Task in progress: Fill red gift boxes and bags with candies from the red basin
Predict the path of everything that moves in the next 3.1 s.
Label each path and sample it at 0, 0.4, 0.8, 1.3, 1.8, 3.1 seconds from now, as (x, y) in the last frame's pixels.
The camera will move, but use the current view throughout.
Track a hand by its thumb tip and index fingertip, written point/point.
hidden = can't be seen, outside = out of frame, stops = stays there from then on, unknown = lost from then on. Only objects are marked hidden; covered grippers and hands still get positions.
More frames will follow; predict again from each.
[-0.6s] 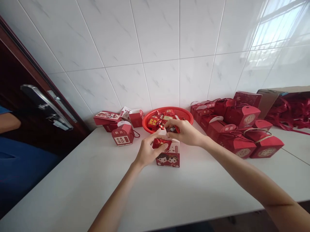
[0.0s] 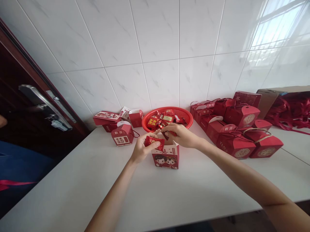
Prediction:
shiny red candy packets: (154, 142) (156, 142) (154, 141) (154, 140) (164, 136) hidden
left hand: (162, 142)/(158, 140) (163, 141)/(158, 139) (160, 140)/(157, 139) (160, 139)/(158, 138) (156, 138)/(157, 137) (163, 143)/(162, 137)
right hand: (168, 133)/(158, 135) (163, 121)/(166, 129) (158, 126)/(163, 133) (157, 136)/(157, 134) (171, 132)/(165, 131) (176, 137)/(173, 139)

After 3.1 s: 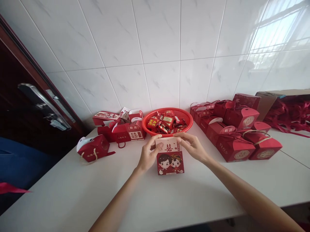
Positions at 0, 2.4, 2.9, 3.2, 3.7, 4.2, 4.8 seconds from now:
cartoon couple gift bag: (170, 159) (298, 142) (298, 142) (298, 142) hidden hidden hidden
red gift bag with window: hidden (124, 145) (165, 161) (161, 159) (162, 160) stops
left hand: (163, 143)/(163, 138) (120, 136)/(120, 133) (159, 140)/(159, 132) (157, 143)/(150, 131) (159, 150)/(158, 143) (151, 156)/(154, 140) (155, 119)/(154, 117)
right hand: (177, 138)/(174, 139) (265, 107)/(266, 107) (167, 141)/(166, 135) (162, 135)/(170, 143) (170, 116)/(169, 112) (167, 118)/(166, 118) (159, 111)/(160, 118)

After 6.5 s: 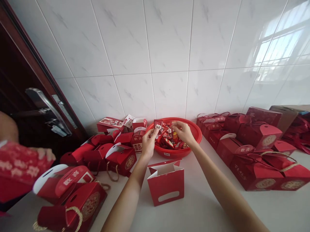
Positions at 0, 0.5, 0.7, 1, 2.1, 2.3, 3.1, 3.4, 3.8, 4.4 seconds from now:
bunch of red wrapped candies: (161, 129) (162, 129) (162, 130) (162, 130) (163, 131) (163, 131) (162, 130) (163, 128) (150, 152) (149, 153)
red candy with white label: hidden hidden hidden hidden hidden hidden (177, 128) (180, 125) (171, 157) hidden
right hand: (172, 128)/(169, 130) (177, 144)/(175, 147) (176, 148)/(175, 148) (177, 143)/(177, 142) (170, 130)/(174, 133) (175, 141)/(175, 140) (177, 125)/(177, 126) (181, 122)/(180, 125) (176, 154)/(174, 153) (172, 167)/(168, 164)

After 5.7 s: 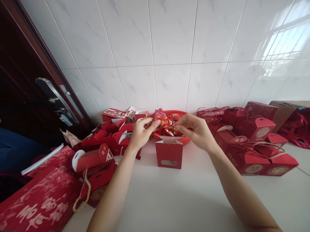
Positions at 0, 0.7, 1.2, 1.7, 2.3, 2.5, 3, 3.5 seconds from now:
bunch of red wrapped candies: (162, 120) (162, 130) (162, 130) (164, 131) (168, 136) (169, 133) (174, 135) hidden
left hand: (163, 121)/(159, 129) (166, 131)/(161, 136) (165, 130)/(159, 137) (165, 137)/(163, 129) (165, 140)/(165, 139) (166, 140)/(165, 140) (166, 133)/(159, 142) (166, 133)/(161, 141)
right hand: (174, 127)/(177, 127) (176, 137)/(168, 136) (172, 137)/(168, 135) (174, 127)/(177, 131) (176, 137)/(182, 139) (177, 134)/(181, 137) (179, 133)/(179, 135) (172, 132)/(169, 126)

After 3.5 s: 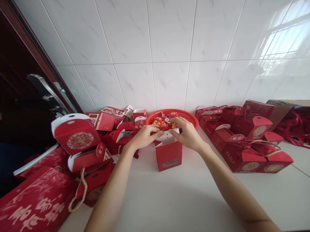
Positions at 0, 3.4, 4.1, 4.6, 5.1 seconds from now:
red gift bag with window: (169, 153) (163, 160) (162, 161) (163, 157) (168, 157)
left hand: (164, 131)/(159, 139) (160, 140)/(167, 133) (162, 140)/(168, 135) (162, 139)/(168, 127) (164, 143)/(166, 135)

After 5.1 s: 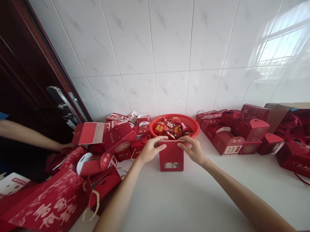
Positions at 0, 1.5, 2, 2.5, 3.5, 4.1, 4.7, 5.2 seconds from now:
red gift bag with window: (171, 157) (268, 155) (274, 154) (272, 153) stops
red gift box with gold emblem: hidden hidden (142, 145) (139, 147) (169, 167) (189, 179) (194, 174) (177, 156)
left hand: (167, 145)/(169, 138) (169, 153)/(172, 154) (168, 154)/(171, 155) (167, 161)/(168, 169) (171, 164)/(175, 167) (179, 182)/(180, 151) (191, 182)/(188, 157) (170, 149)/(170, 148)
right hand: (177, 143)/(178, 143) (288, 147)/(287, 149) (283, 139)/(288, 130) (144, 153)/(139, 141) (171, 156)/(171, 157) (182, 154)/(184, 154) (191, 141)/(193, 148) (188, 147)/(188, 143)

